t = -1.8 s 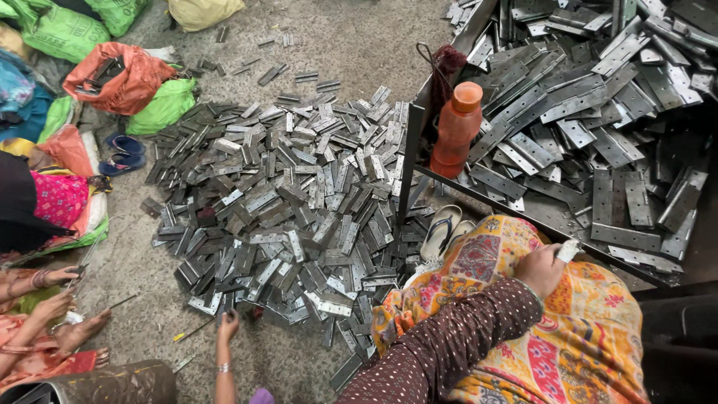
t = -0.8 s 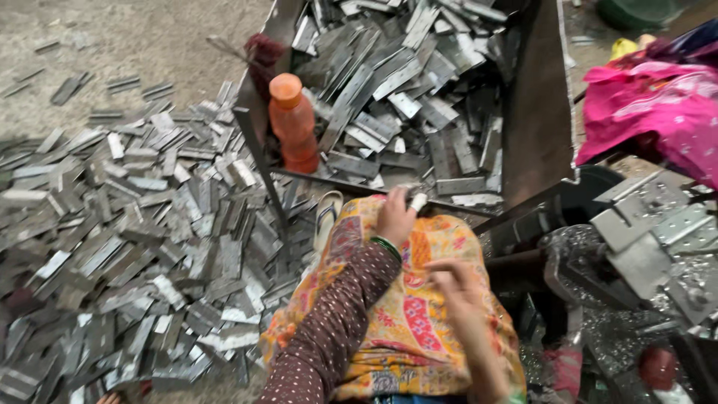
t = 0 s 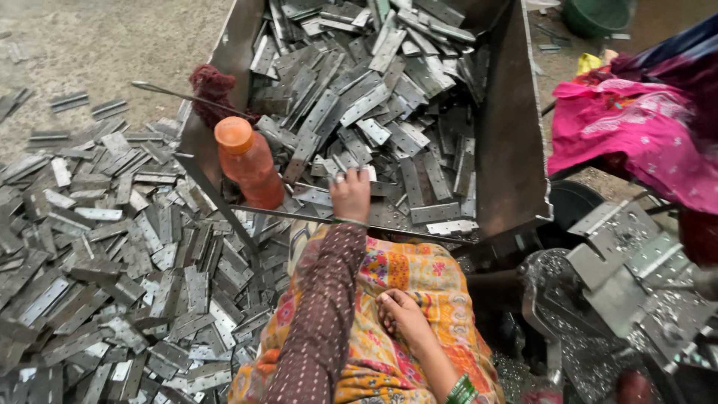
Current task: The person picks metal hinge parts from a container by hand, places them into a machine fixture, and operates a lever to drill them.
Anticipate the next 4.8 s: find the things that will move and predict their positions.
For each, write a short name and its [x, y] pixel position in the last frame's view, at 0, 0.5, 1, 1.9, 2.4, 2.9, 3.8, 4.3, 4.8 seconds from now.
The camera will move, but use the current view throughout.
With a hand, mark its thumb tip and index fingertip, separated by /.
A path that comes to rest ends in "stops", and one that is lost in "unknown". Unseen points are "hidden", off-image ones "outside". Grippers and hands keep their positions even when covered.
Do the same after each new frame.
metal lever with red grip: [553, 359] [553, 359] [538, 366] [508, 362] [499, 357] [512, 364] [504, 362] [530, 365] [532, 367]
steel hinge: [359, 175] [405, 206] [637, 318] [619, 296] [621, 285] [642, 275] [644, 261] [603, 333] [607, 279]
left hand: [360, 177]/[360, 168] [385, 218]/[381, 207] [602, 345]/[619, 343] [591, 317]/[591, 305] [592, 301]/[596, 287] [609, 301]/[603, 294] [620, 284]/[613, 277] [577, 338]/[590, 324] [623, 311]/[629, 301]
right hand: [385, 297]/[380, 302] [403, 308]/[398, 308] [520, 381]/[559, 382] [492, 372]/[509, 379] [485, 366]/[508, 370] [498, 374]/[516, 379] [488, 370]/[507, 375] [516, 378]/[524, 391] [518, 376]/[527, 388]

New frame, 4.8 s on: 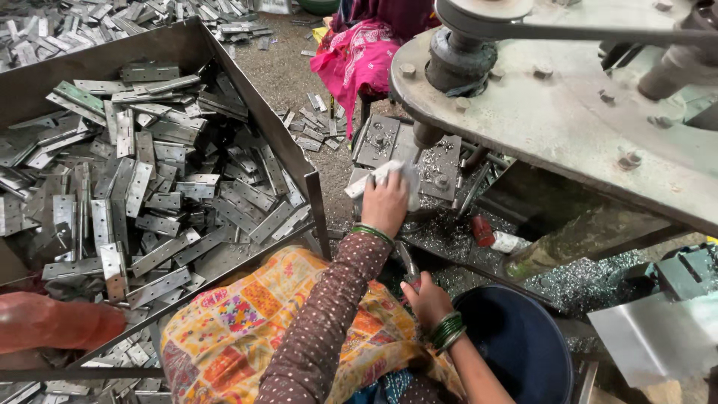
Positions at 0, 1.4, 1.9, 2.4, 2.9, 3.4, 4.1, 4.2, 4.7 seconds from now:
metal lever with red grip: [411, 269] [410, 271] [408, 274] [406, 277] [408, 284] [420, 268] [420, 268] [422, 267] [425, 265]
steel hinge: [379, 178] [402, 170] [405, 170] [404, 152] [404, 147] [311, 231] hidden hidden hidden
steel hinge: [164, 251] [164, 251] [164, 251] [164, 251] [164, 251] [164, 251] [172, 259] [171, 263] [187, 249]
left hand: [403, 190]/[401, 181] [400, 196]/[395, 186] [396, 211]/[395, 201] [398, 198]/[398, 196] [402, 184]/[401, 183] [320, 235]/[318, 226] [184, 269]/[173, 250] [184, 272]/[175, 256] [186, 260]/[160, 251]
right hand: [403, 285]/[419, 286] [405, 288]/[420, 287] [400, 293]/[420, 284] [399, 294]/[414, 287] [401, 301]/[418, 293] [448, 291]/[430, 298] [460, 291]/[456, 290] [452, 286]/[449, 288] [440, 276]/[437, 292]

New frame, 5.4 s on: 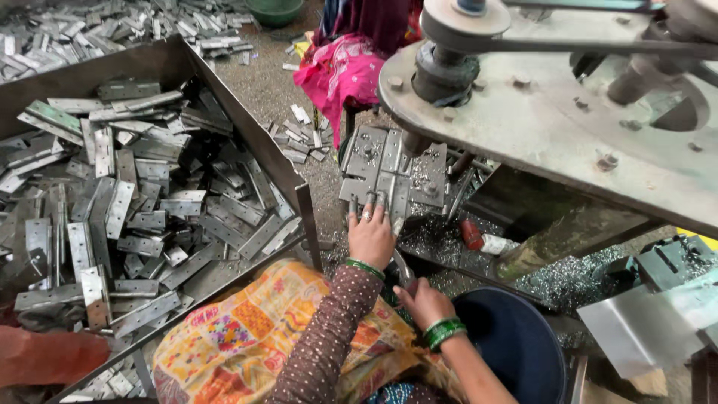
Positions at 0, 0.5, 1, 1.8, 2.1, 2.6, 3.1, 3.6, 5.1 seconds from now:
steel hinge: [388, 200] [388, 183] [393, 167] [391, 151] [397, 155] [392, 148] [400, 207] [369, 181] [398, 164]
left hand: [391, 228]/[382, 206] [387, 207]/[381, 197] [393, 192]/[389, 181] [389, 191]/[387, 191] [391, 194]/[390, 190] [387, 180]/[386, 182] [391, 231]/[390, 213] [399, 185]/[400, 171] [395, 192]/[390, 184]
right hand: [396, 288]/[420, 290] [388, 296]/[402, 296] [404, 283]/[415, 290] [395, 290]/[403, 289] [409, 288]/[416, 294] [397, 294]/[403, 292] [413, 276]/[415, 285] [412, 275]/[414, 283] [401, 289]/[409, 283]

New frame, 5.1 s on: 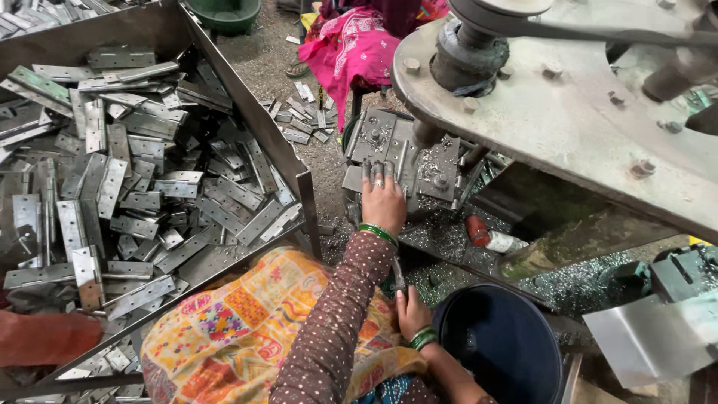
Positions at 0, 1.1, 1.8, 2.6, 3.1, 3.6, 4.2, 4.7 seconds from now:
metal lever with red grip: [399, 278] [406, 272] [414, 266] [410, 262] stops
steel hinge: [402, 166] [398, 158] [299, 211] hidden hidden hidden hidden hidden
steel hinge: hidden hidden hidden [128, 241] [156, 252] [157, 258] [156, 254] [160, 264]
left hand: [397, 194]/[392, 184] [394, 195]/[393, 193] [304, 218]/[301, 215] [147, 249]/[130, 249] [159, 268]/[144, 265] [153, 276]/[146, 270] [158, 269]/[150, 263] [147, 278]/[136, 267]
right hand: [399, 292]/[407, 286] [410, 289]/[417, 296] [416, 284]/[426, 289] [406, 269]/[414, 276] [411, 272]/[421, 281] [414, 277]/[423, 287] [412, 281]/[419, 294] [416, 279]/[425, 287]

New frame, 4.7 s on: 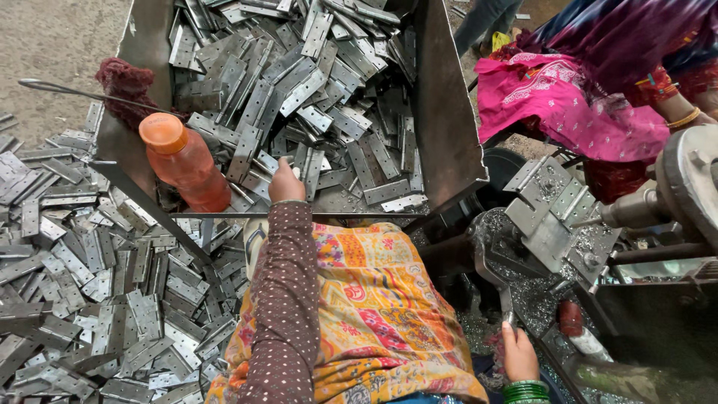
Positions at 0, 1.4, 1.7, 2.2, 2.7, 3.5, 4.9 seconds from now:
metal lever with red grip: [506, 303] [487, 309] [468, 312] [463, 311] [487, 311] [468, 313] [499, 312]
steel hinge: [306, 169] [555, 232] [558, 238] [551, 221] [567, 218] [574, 202] [546, 220]
left hand: [291, 174]/[288, 160] [541, 251]/[537, 239] [538, 260]/[535, 245] [532, 243]/[533, 229] [546, 239]/[544, 233] [552, 225]/[544, 225] [532, 222]/[541, 200]
right hand: [506, 324]/[504, 335] [479, 323]/[481, 330] [459, 325]/[465, 330] [456, 324]/[466, 326] [481, 327]/[483, 332] [462, 325]/[470, 328] [494, 324]/[491, 336]

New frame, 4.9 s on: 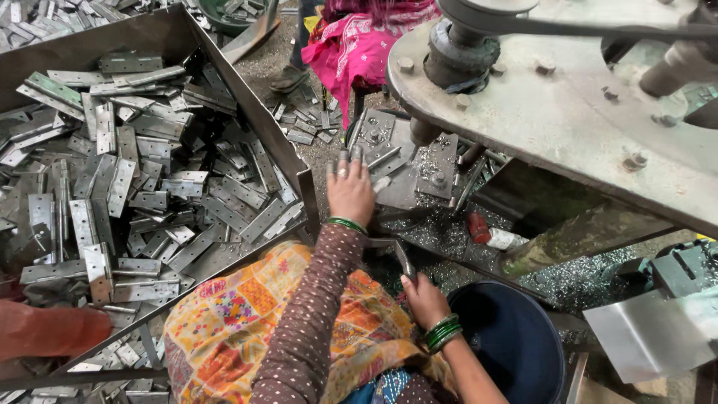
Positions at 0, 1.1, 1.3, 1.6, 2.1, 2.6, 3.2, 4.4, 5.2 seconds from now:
metal lever with red grip: [406, 264] [393, 274] [402, 276] [396, 274] [402, 261] [400, 267] [402, 272] [412, 256] [421, 256]
steel hinge: [379, 171] [390, 180] [396, 184] [396, 165] [398, 149] [397, 148] [366, 180] hidden hidden
left hand: [370, 179]/[365, 156] [385, 215]/[379, 204] [389, 211]/[387, 202] [392, 192]/[385, 178] [395, 190]/[394, 183] [391, 191]/[388, 190] [376, 199]/[376, 189] [199, 262]/[196, 256] [206, 250]/[193, 248]
right hand: [404, 278]/[414, 288] [389, 293]/[399, 290] [403, 290]/[413, 295] [395, 289]/[402, 291] [405, 281]/[411, 288] [403, 282]/[411, 284] [401, 289]/[409, 290] [416, 273]/[427, 279] [424, 271]/[433, 278]

